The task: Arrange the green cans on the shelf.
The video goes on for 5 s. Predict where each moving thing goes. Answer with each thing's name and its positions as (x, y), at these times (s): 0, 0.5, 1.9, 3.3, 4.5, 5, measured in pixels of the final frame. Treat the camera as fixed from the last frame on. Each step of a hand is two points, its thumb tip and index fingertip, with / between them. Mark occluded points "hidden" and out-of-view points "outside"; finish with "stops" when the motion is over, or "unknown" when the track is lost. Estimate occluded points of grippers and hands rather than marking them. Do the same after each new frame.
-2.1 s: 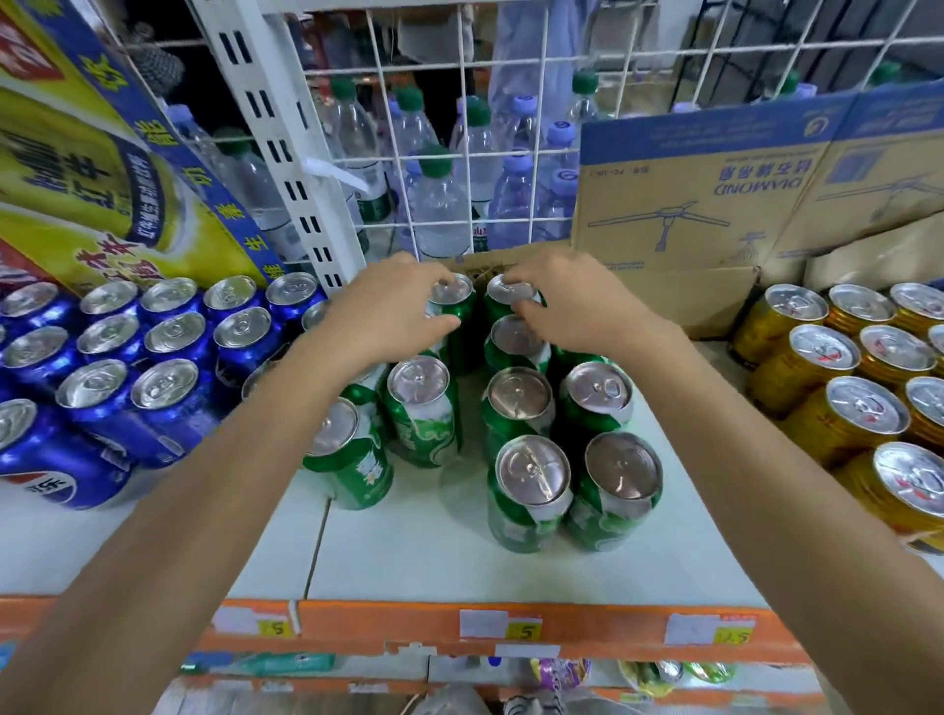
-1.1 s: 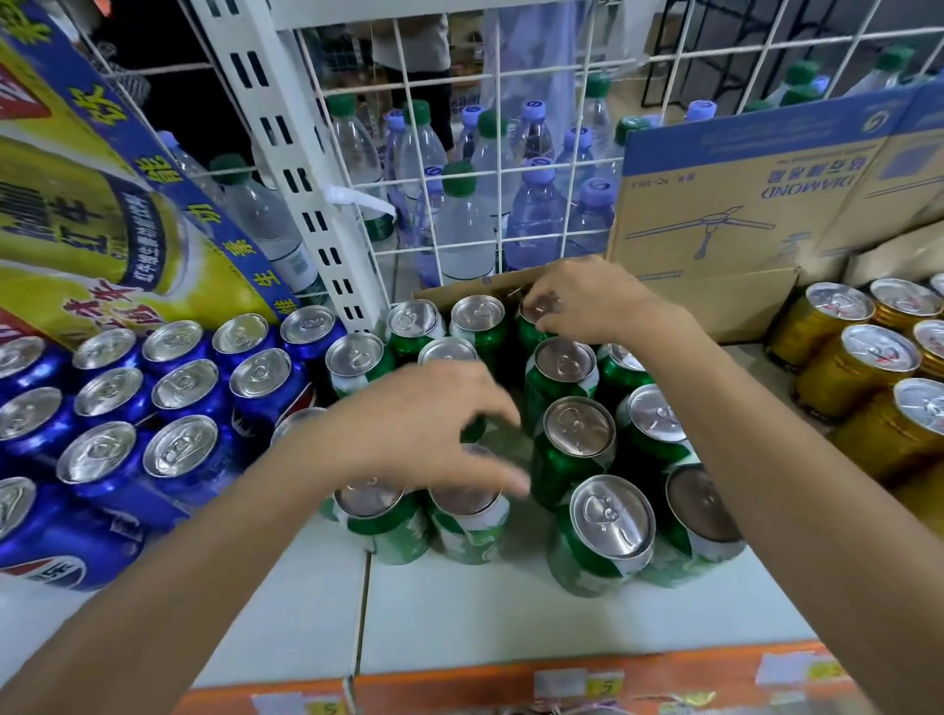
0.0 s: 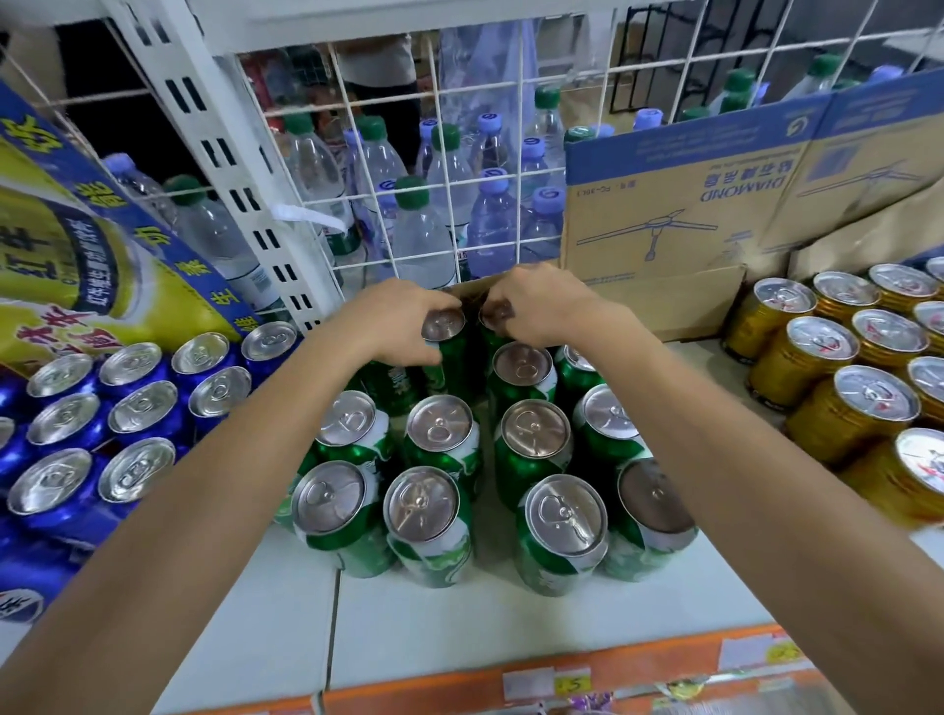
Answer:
green Sprite can: (428, 526) (428, 526) (428, 526) (428, 526) (430, 535) (456, 469)
green Sprite can: (444, 439) (444, 439) (444, 439) (457, 409) (447, 385) (447, 385)
green Sprite can: (445, 348) (445, 347) (449, 348) (441, 330) stops
left hand: (436, 356)/(458, 301) (467, 350)/(420, 323) (446, 359)/(455, 295) (466, 388)/(470, 347) (427, 569)/(466, 473) (485, 476)/(466, 411)
right hand: (496, 317)/(486, 312) (494, 320)/(480, 310) (497, 318)/(481, 303) (522, 368)/(496, 361) (490, 430)/(477, 395) (523, 446)/(490, 408)

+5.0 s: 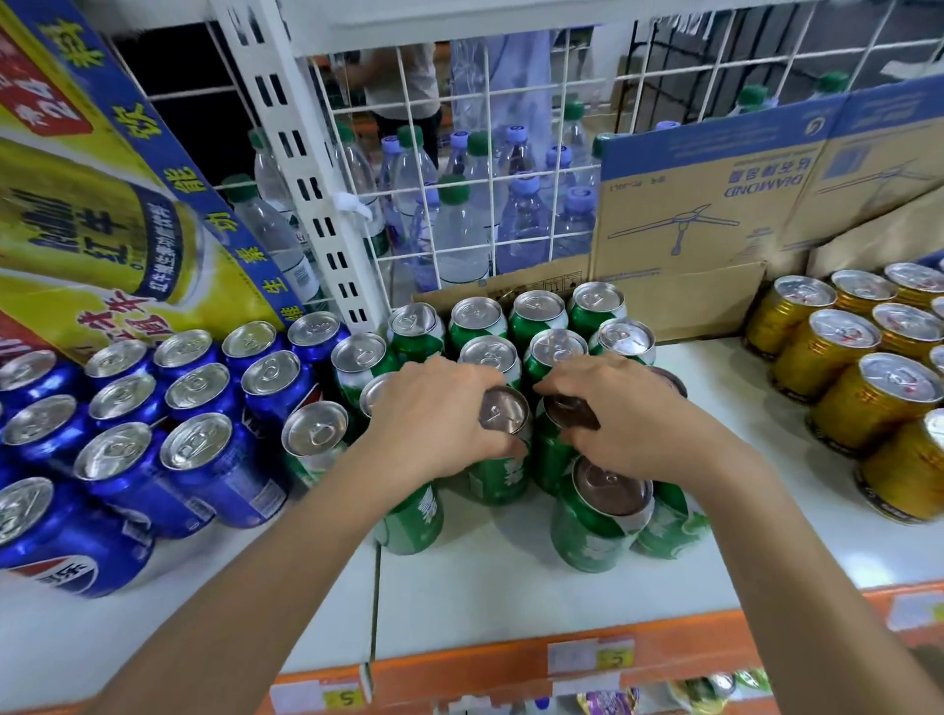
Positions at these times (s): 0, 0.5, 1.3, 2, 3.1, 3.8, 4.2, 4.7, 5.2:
green Sprite can: (409, 516) (409, 516) (408, 504) (518, 545) (523, 516) stops
green Sprite can: (378, 395) (378, 395) (378, 395) (378, 395) (378, 395) (403, 487) (406, 479) stops
left hand: (529, 449)/(506, 391) (516, 445)/(507, 398) (432, 508)/(401, 446) (532, 552)/(543, 486) (406, 369)/(399, 328) (436, 475)/(439, 420) (436, 340)/(397, 312) (417, 345)/(405, 312) (385, 382)/(380, 328)
right hand: (564, 421)/(531, 387) (564, 418)/(524, 378) (557, 489)/(556, 441) (559, 487)/(551, 432) (479, 363)/(483, 359) (468, 323)/(478, 326) (471, 305)/(472, 299) (465, 309)/(472, 304) (467, 315)/(472, 311)

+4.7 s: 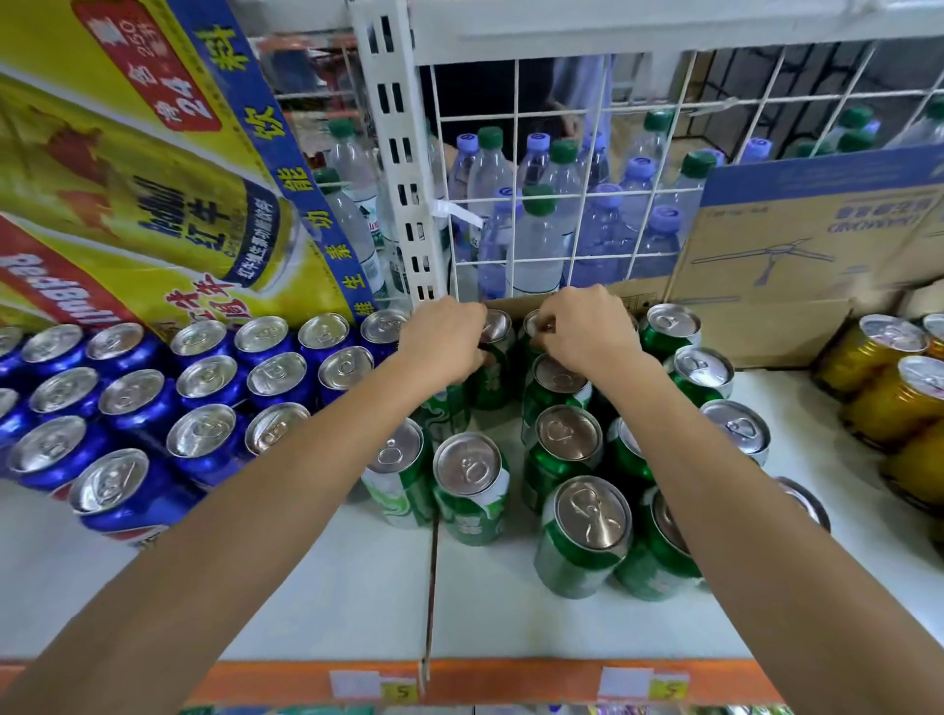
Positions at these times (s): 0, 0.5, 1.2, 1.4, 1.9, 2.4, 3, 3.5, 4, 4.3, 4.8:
green Sprite can: (472, 486) (472, 486) (472, 486) (472, 486) (472, 486) (471, 486) (489, 460) (482, 463) (482, 454) stops
green Sprite can: (493, 357) (485, 335) stops
green Sprite can: (443, 410) (440, 388) (484, 391) (489, 391) (492, 390) (488, 380) stops
green Sprite can: (400, 473) (400, 473) (400, 473) (400, 473) (400, 473) (400, 473) (400, 473) (400, 473) (404, 514) (459, 556) (418, 552)
left hand: (484, 351)/(473, 317) (455, 388)/(451, 333) (531, 377)/(464, 340) (532, 380)/(467, 336) (513, 400)/(487, 346) (494, 481)/(496, 405) (508, 473)/(510, 409) (482, 473)/(490, 396) (421, 539)/(423, 451) (480, 494)/(456, 474) (443, 579)/(449, 494)
right hand: (536, 321)/(541, 316) (539, 328)/(542, 323) (543, 374)/(526, 342) (541, 373)/(526, 344) (545, 376)/(543, 373) (551, 405)/(534, 362) (538, 434)/(535, 414) (545, 441)/(536, 406) (537, 489)/(524, 472) (536, 485)/(524, 468) (536, 487)/(524, 476)

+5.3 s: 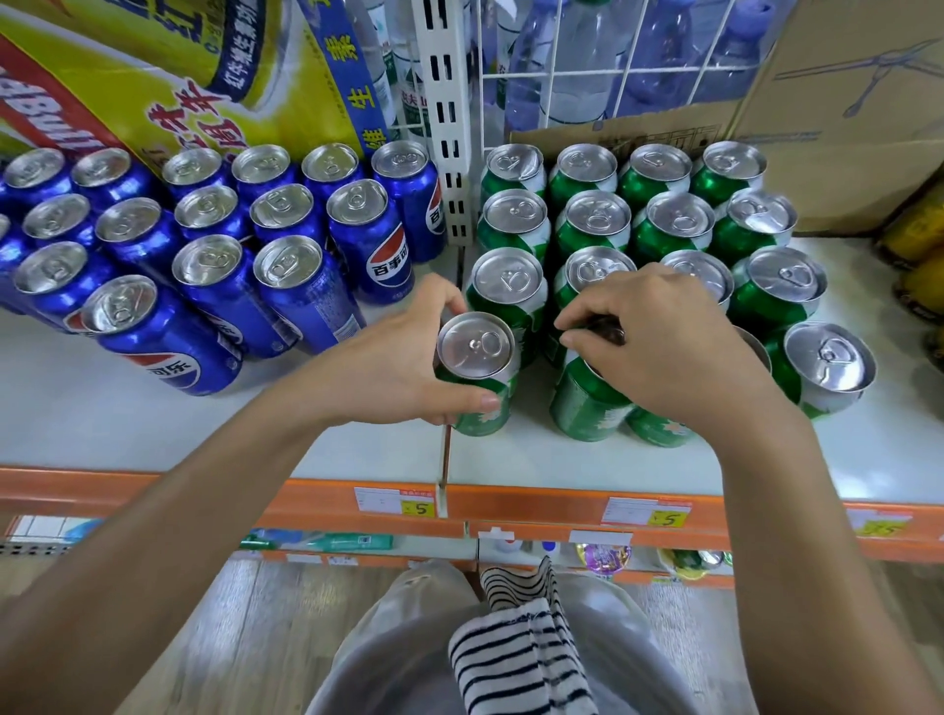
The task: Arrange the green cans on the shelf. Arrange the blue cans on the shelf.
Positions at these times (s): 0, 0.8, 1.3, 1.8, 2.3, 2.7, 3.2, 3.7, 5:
green Sprite can: (476, 373) (516, 376) stops
blue Pepsi can: (370, 240) (370, 240) (370, 240) (370, 240) (370, 240) (372, 255) (383, 251) (387, 298) (378, 303)
blue Pepsi can: (410, 196) (410, 196) (410, 196) (410, 196) (410, 196) (410, 196) (410, 196) (410, 196) (388, 193)
left hand: (500, 395)/(470, 321) (524, 390)/(523, 318) (460, 280)/(463, 246) (525, 279)/(498, 262) (447, 287)/(462, 282) (375, 189)/(380, 160) (382, 255)/(378, 178) (382, 296)/(410, 245) (403, 202)/(404, 155)
right hand: (562, 325)/(551, 318) (565, 329)/(550, 330) (562, 310)/(539, 274) (534, 299)/(503, 244) (518, 292)/(502, 274) (461, 220)/(463, 201) (476, 199)/(461, 174) (481, 199)/(481, 177) (469, 210)/(476, 169)

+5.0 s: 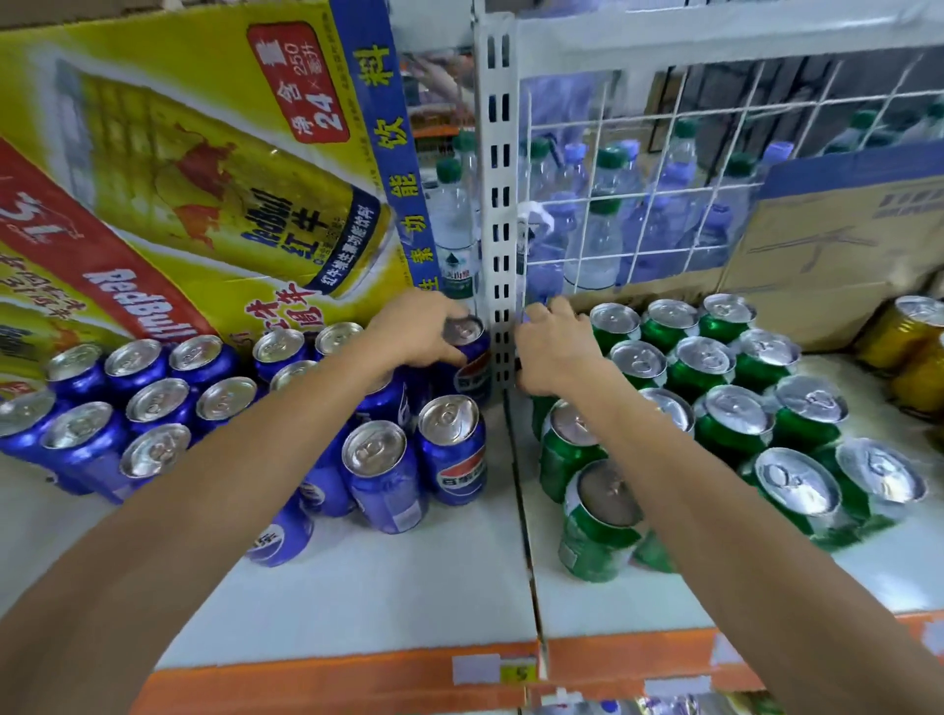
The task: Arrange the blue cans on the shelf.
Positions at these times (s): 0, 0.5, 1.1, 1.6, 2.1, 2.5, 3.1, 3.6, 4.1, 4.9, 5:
blue Pepsi can: (453, 448) (453, 448) (453, 448) (457, 411) (459, 404) (466, 404) (463, 401) (452, 378) stops
blue Pepsi can: (468, 358) (467, 359) (449, 334) stops
blue Pepsi can: (385, 475) (385, 475) (385, 475) (385, 475) (385, 475) (385, 475) (385, 475) (406, 475) (461, 465) (466, 453) (468, 453)
left hand: (466, 360)/(460, 321) (449, 355)/(466, 321) (486, 408)/(478, 351) (451, 415)/(475, 364) (456, 404)/(468, 361) (468, 398)/(466, 365) (463, 400)/(463, 367) (406, 484)/(449, 424) (497, 463)/(454, 408) (476, 461)/(448, 405) (479, 462)/(449, 406)
right hand: (525, 362)/(523, 328) (521, 355)/(518, 333) (513, 374)/(511, 359) (506, 381)/(490, 359) (496, 366)/(456, 334) (472, 393)/(461, 341) (465, 399)/(459, 339) (490, 411)/(469, 367) (483, 458)/(457, 399) (477, 449)/(463, 403) (483, 448)/(466, 406)

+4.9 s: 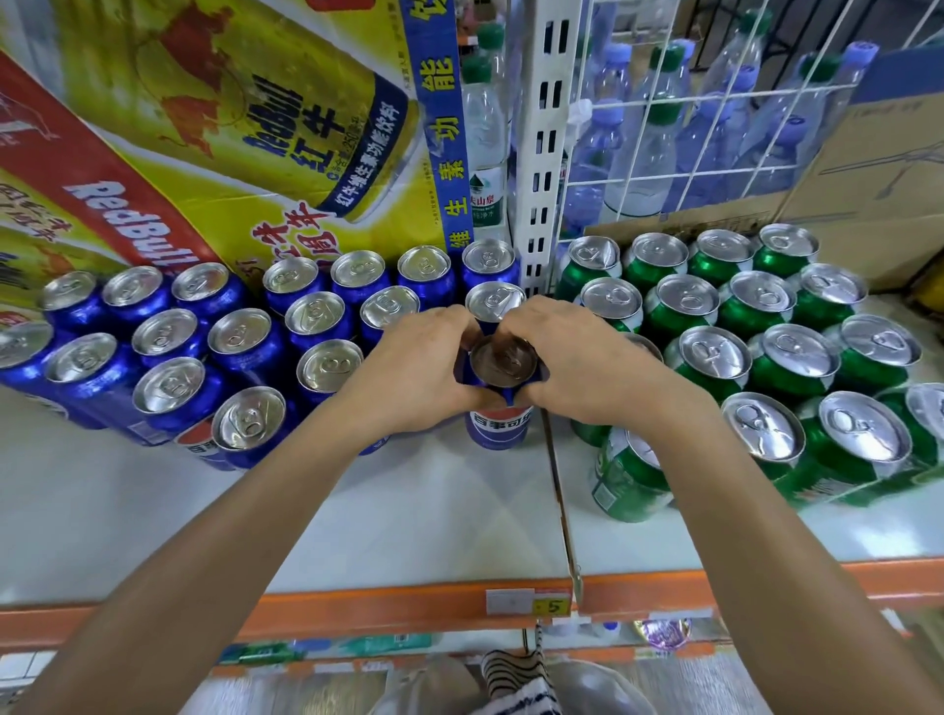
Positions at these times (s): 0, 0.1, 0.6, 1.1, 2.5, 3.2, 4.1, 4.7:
blue Pepsi can: (333, 377) (333, 377) (356, 414) (437, 467) (510, 460) stops
blue Pepsi can: (391, 314) (391, 314) (391, 314) (391, 314) (404, 357) (374, 396) stops
blue Pepsi can: (426, 276) (426, 276) (426, 276) (426, 276) (426, 276) (426, 276) (429, 297) (422, 304)
left hand: (512, 401)/(479, 342) (516, 403)/(480, 343) (412, 359)/(384, 308) (443, 496)/(468, 400) (451, 318)/(415, 251) (419, 369)/(395, 321) (408, 289)/(449, 231) (400, 284)/(438, 250)
right hand: (513, 389)/(497, 340) (519, 388)/(501, 343) (504, 392)/(491, 350) (502, 387)/(491, 350) (468, 268)/(457, 252) (462, 264)/(455, 243) (468, 263)/(463, 246) (469, 267)/(458, 250)

